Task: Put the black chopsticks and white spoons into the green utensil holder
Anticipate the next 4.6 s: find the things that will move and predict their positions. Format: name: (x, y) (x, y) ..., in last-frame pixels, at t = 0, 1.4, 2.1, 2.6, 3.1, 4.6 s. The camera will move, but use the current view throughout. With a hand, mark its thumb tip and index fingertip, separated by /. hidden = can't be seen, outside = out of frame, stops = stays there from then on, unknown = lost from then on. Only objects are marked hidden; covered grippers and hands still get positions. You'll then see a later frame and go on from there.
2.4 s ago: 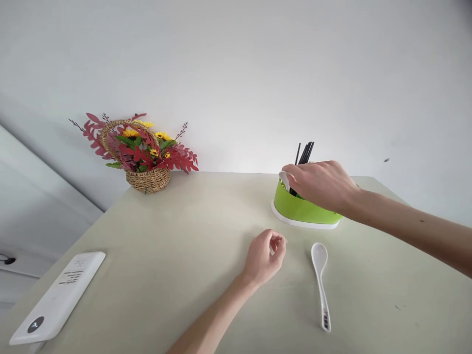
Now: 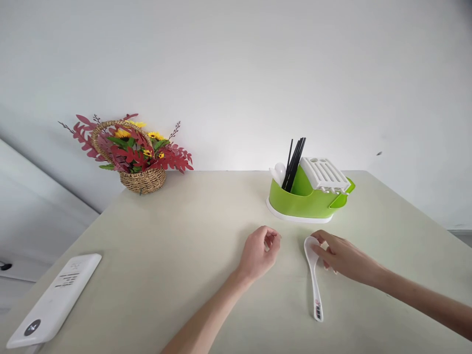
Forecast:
green utensil holder: (308, 195) (308, 195) (302, 198) (326, 194) (363, 191) (370, 184)
white spoon: (314, 270) (290, 182) (351, 178) stops
right hand: (311, 242)/(312, 249) (299, 178)/(292, 183) (287, 194)/(286, 172) (315, 194)/(326, 160) (352, 192)/(361, 161) (282, 225)/(275, 208)

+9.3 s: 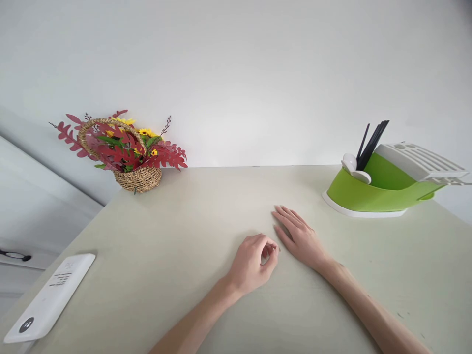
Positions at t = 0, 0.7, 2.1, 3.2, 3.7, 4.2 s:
green utensil holder: (383, 187) (383, 187) (383, 187) (384, 188) (368, 186) (351, 184)
right hand: (278, 229)/(272, 213) (278, 228)/(273, 213) (341, 209)/(336, 205) (386, 212)/(428, 197) unknown

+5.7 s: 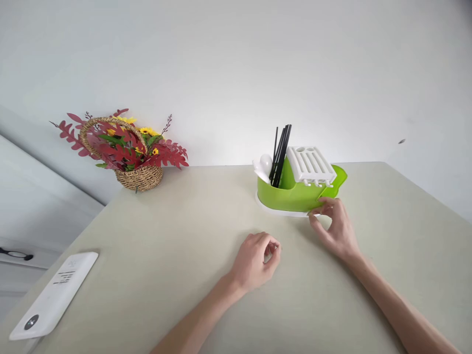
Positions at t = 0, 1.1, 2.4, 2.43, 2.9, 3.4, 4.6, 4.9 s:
green utensil holder: (299, 189) (276, 206) stops
bundle of black chopsticks: (280, 157) (280, 157) (280, 157) (280, 157) (280, 157) (242, 175) hidden hidden
left hand: (278, 251)/(279, 254) (277, 249)/(279, 250) (270, 235)/(268, 253) (266, 227)/(266, 247) (263, 143)/(236, 133) (266, 137)/(253, 136) unknown
right hand: (312, 216)/(317, 202) (302, 228)/(297, 225) (286, 244)/(285, 250) (286, 244)/(285, 249) (284, 244)/(281, 249) (282, 242)/(278, 246) stops

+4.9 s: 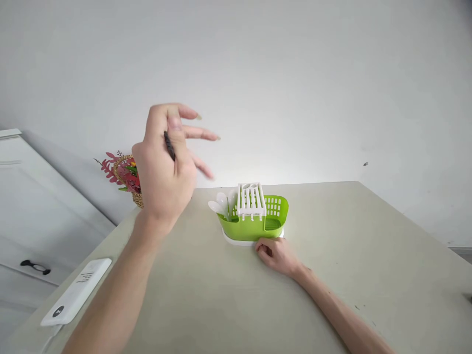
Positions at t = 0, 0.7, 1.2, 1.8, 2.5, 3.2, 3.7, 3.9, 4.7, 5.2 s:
bundle of black chopsticks: (171, 149) (155, 263) (160, 262) (164, 262) (156, 268) (169, 259) stops
bunch of white spoons: (223, 205) (223, 205) (223, 205) (223, 205) (223, 205) (223, 205) (231, 199) (231, 198) stops
left hand: (180, 114)/(199, 119) (182, 208)/(184, 212) (186, 214)/(188, 216) (187, 221)/(187, 222) (189, 225)/(190, 225) (228, 201)/(219, 186) (234, 202)/(235, 192) (235, 202)/(235, 193) (237, 203)/(236, 191) (237, 199)/(235, 189)

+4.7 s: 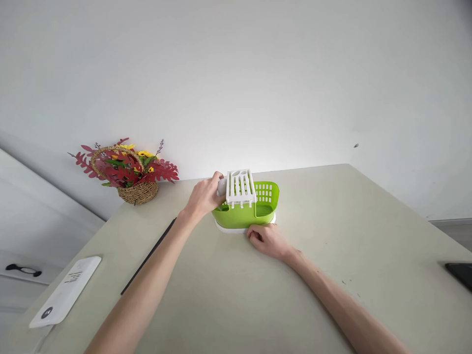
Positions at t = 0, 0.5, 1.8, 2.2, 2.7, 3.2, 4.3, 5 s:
bunch of white spoons: (221, 188) (220, 185) (201, 174) (171, 175) (175, 226) (181, 243) (185, 256) (185, 249)
left hand: (225, 194)/(225, 181) (225, 189)/(223, 179) (201, 151)/(198, 147) (168, 147)/(164, 147) (187, 200)/(184, 201) (197, 218)/(194, 219) (207, 223)/(203, 220) (212, 182)/(210, 176)

